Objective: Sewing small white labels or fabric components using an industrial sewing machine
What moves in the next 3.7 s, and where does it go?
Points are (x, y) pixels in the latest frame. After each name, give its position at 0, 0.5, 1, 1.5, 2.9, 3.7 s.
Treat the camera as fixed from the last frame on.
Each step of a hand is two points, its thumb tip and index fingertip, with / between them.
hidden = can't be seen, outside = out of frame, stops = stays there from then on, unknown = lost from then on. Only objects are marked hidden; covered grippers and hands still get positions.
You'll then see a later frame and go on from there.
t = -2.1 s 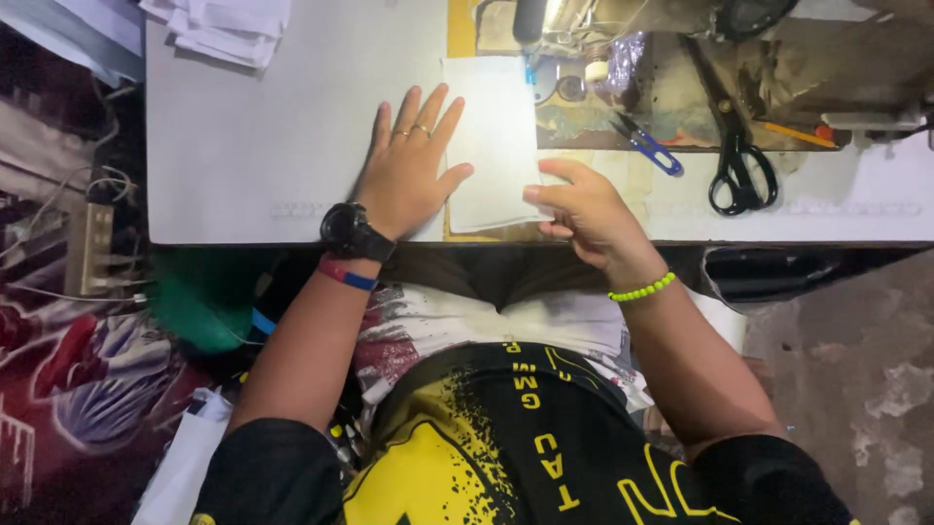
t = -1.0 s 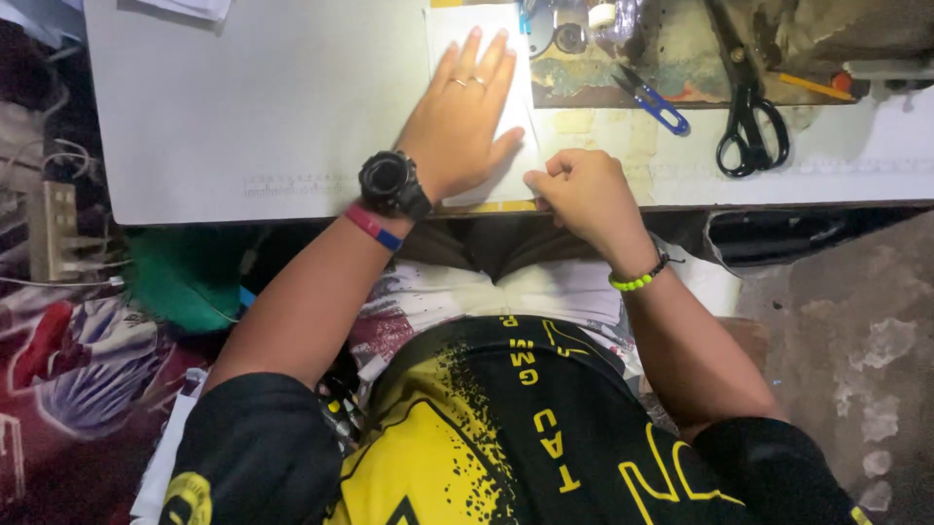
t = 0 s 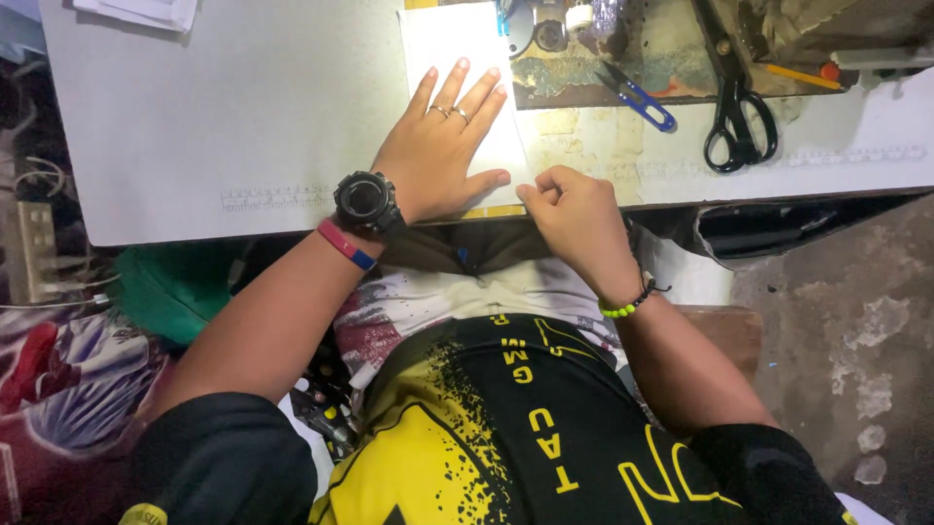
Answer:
left hand: (510, 179)/(502, 93) (514, 182)/(511, 141) (519, 186)/(491, 157) (506, 182)/(489, 158) (512, 180)/(503, 95) (502, 184)/(491, 113)
right hand: (523, 191)/(540, 207) (520, 197)/(528, 206) (514, 218)/(509, 196) (520, 222)/(514, 200) (520, 229)/(512, 197) (513, 219)/(511, 195)

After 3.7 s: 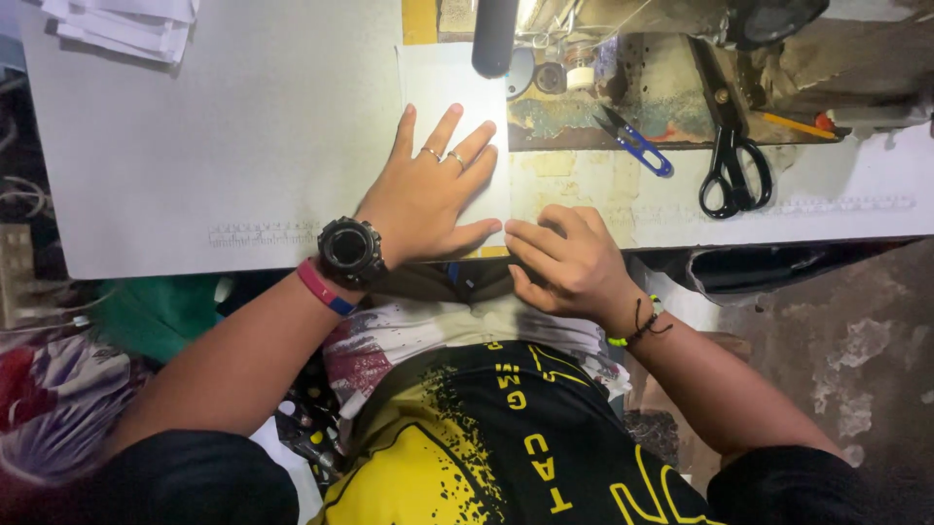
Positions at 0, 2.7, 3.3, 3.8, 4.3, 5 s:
white fabric piece: (455, 146) (456, 1) (418, 121) (411, 123) (408, 115) (408, 115)
left hand: (499, 223)/(490, 151) (487, 52)/outside (486, 105)/(417, 79) (494, 142)/(490, 73) (493, 147)/(493, 84) (488, 146)/(488, 83)

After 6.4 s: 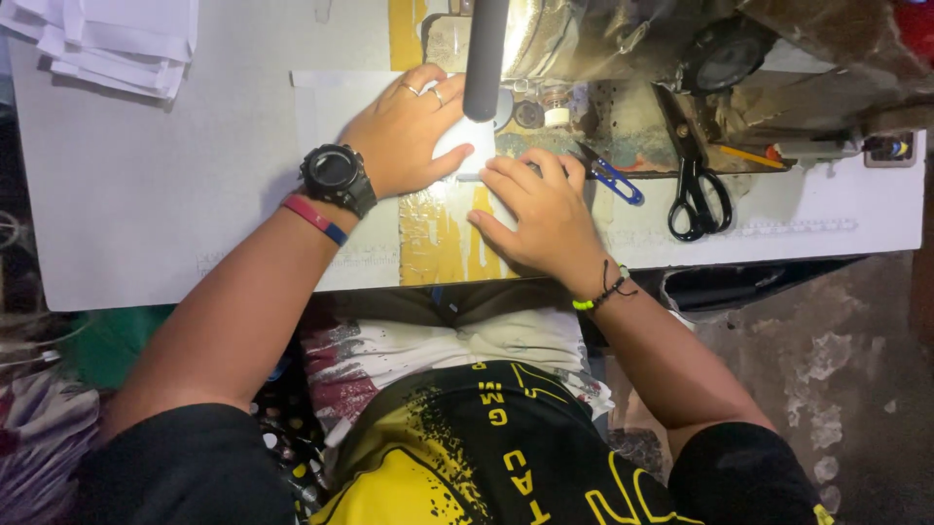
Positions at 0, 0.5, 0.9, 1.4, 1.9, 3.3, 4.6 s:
white fabric piece: (394, 122) (390, 93) (391, 92) (390, 95) (384, 63) hidden hidden
left hand: (469, 148)/(472, 106) (476, 146)/(482, 118) (470, 165)/(477, 146) (474, 164)/(477, 150) (466, 135)/(460, 138) outside outside/(154, 511)
right hand: (471, 214)/(483, 177) (476, 190)/(483, 151) (481, 184)/(487, 142) (485, 176)/(491, 148) (504, 169)/(511, 124) (433, 263)/(430, 248) (394, 296)/(402, 277)

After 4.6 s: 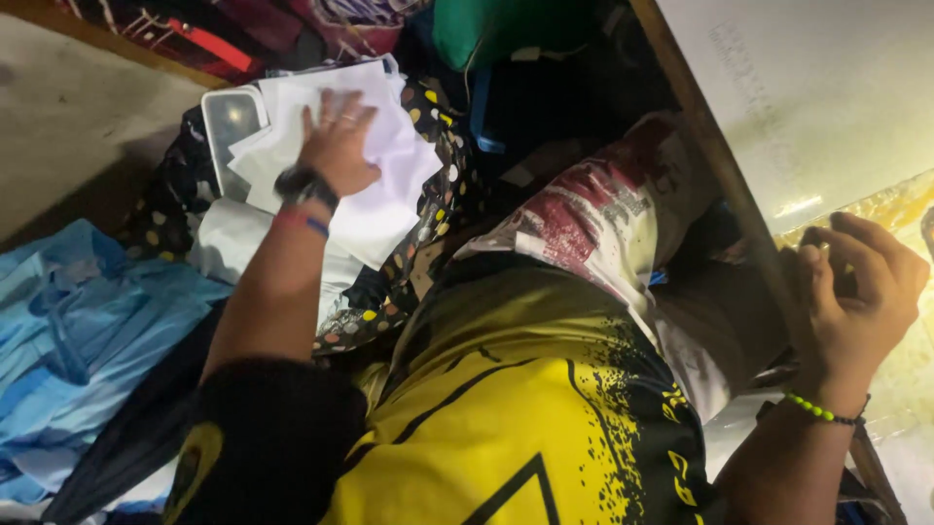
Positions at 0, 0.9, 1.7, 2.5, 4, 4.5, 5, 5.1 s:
white fabric piece: (358, 153) outside outside (825, 319) (860, 241) (845, 243) (853, 244) (857, 245)
left hand: (375, 168)/(376, 107) outside outside/(926, 285) (809, 281)/(814, 270) (851, 201)/(913, 146) (831, 200)/(916, 155) (907, 256)/outside (911, 257)/outside
right hand: (808, 241)/(814, 237) (844, 232)/(842, 199) (927, 364)/(897, 361) (883, 392)/(883, 396) (839, 283)/outside stops

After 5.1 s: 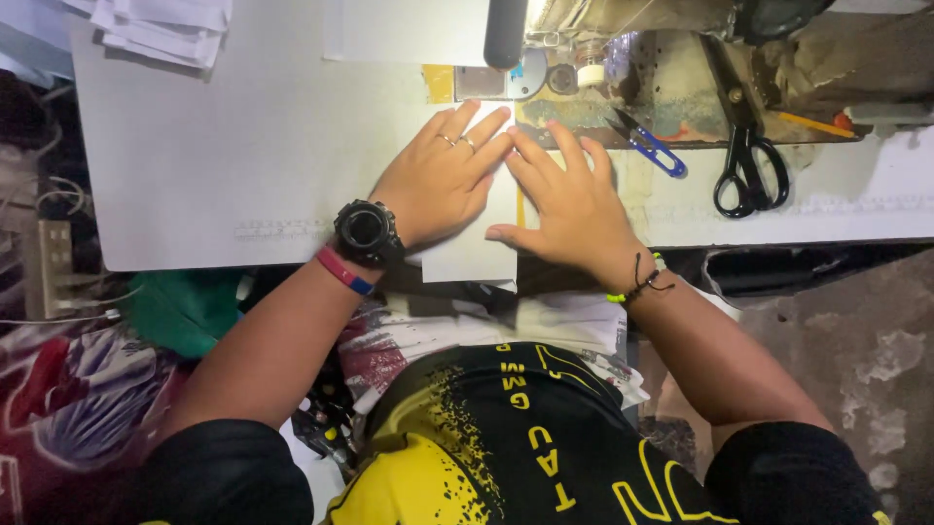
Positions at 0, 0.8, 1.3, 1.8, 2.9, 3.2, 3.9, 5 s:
white fabric piece: (470, 191) (473, 144) (479, 160) (483, 152) (472, 156) (475, 154) (474, 148) (465, 57)
left hand: (488, 172)/(511, 133) (490, 141)/(508, 89) (493, 142)/(501, 104) (494, 130)/(501, 94) (429, 232)/(417, 143) (456, 209)/(444, 168) (504, 213)/(506, 179) (497, 129)/(508, 91)
right hand: (484, 235)/(508, 157) (490, 201)/(518, 123) (721, 102)/(730, 90) (798, 147)/(868, 111) (503, 271)/(507, 232) (502, 276)/(506, 232) (519, 261)/(523, 230) (504, 181)/(518, 152)

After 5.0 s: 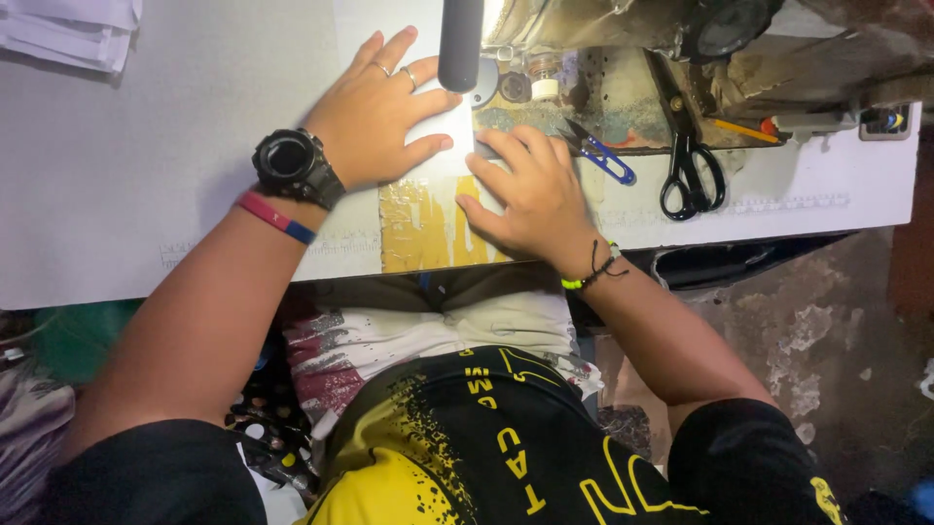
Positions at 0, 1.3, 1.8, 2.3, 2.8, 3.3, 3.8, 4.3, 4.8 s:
white fabric piece: (416, 80) (403, 0) (416, 6) (393, 19) (372, 70) stops
white fabric piece: hidden hidden hidden hidden hidden outside (164, 89) (225, 228) (226, 226)
blue thread snips: (601, 153) (601, 153) (601, 153) (601, 153) (609, 152) (613, 150) (611, 167) (373, 207) (316, 173)
left hand: (451, 142)/(459, 102) (440, 60)/(453, 21) (439, 57)/(457, 14) (443, 64)/(456, 14) outside outside (190, 10)/outside (213, 181)/(197, 191) (207, 173)/(193, 191)

